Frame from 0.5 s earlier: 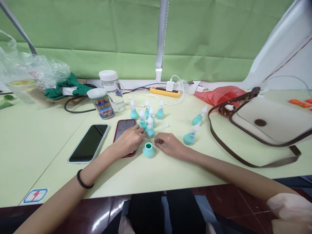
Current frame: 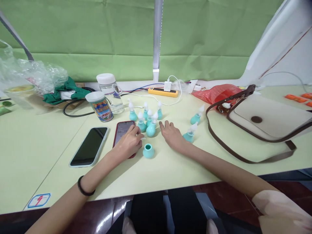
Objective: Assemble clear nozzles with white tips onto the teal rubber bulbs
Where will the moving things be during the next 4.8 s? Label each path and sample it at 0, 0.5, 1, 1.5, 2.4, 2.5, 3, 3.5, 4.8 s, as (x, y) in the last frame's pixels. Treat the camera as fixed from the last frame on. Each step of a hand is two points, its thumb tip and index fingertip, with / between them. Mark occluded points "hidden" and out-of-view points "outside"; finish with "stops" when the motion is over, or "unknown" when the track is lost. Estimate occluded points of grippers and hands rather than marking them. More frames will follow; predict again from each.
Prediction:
white cone-shaped tip: hidden hidden (140, 153) (161, 166) (160, 163) (161, 164) (162, 165) (161, 165) hidden
clear plastic nozzle: (163, 131) (164, 134) (164, 139) (166, 146) (164, 154) (165, 155) (166, 156) (166, 156) hidden
teal bulb with nozzle and white tip: (152, 128) (154, 131) (157, 132) stops
left hand: (141, 139)/(143, 139) (144, 140)/(149, 135) (141, 149)/(141, 149) (164, 148)/(169, 153) (163, 149)/(164, 155) (163, 150)/(163, 156) (166, 149)/(166, 157) (165, 151)/(166, 158) (169, 157)/(167, 163)
right hand: (170, 131)/(161, 124) (173, 137)/(163, 133) (167, 141)/(159, 137) (171, 150)/(166, 146) (171, 150)/(167, 148) (171, 147)/(171, 145) (172, 154)/(172, 152) (174, 157)/(171, 159) (169, 150)/(163, 143)

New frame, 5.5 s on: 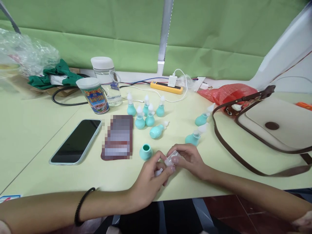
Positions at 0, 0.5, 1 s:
white cone-shaped tip: (158, 172) (161, 164) (168, 177)
clear plastic nozzle: (171, 159) (175, 154) (179, 153)
left hand: (175, 165)/(169, 168) (167, 168)/(172, 164) (179, 184)/(169, 177)
right hand: (171, 158)/(170, 160) (178, 156)/(174, 152) (185, 155)/(180, 152)

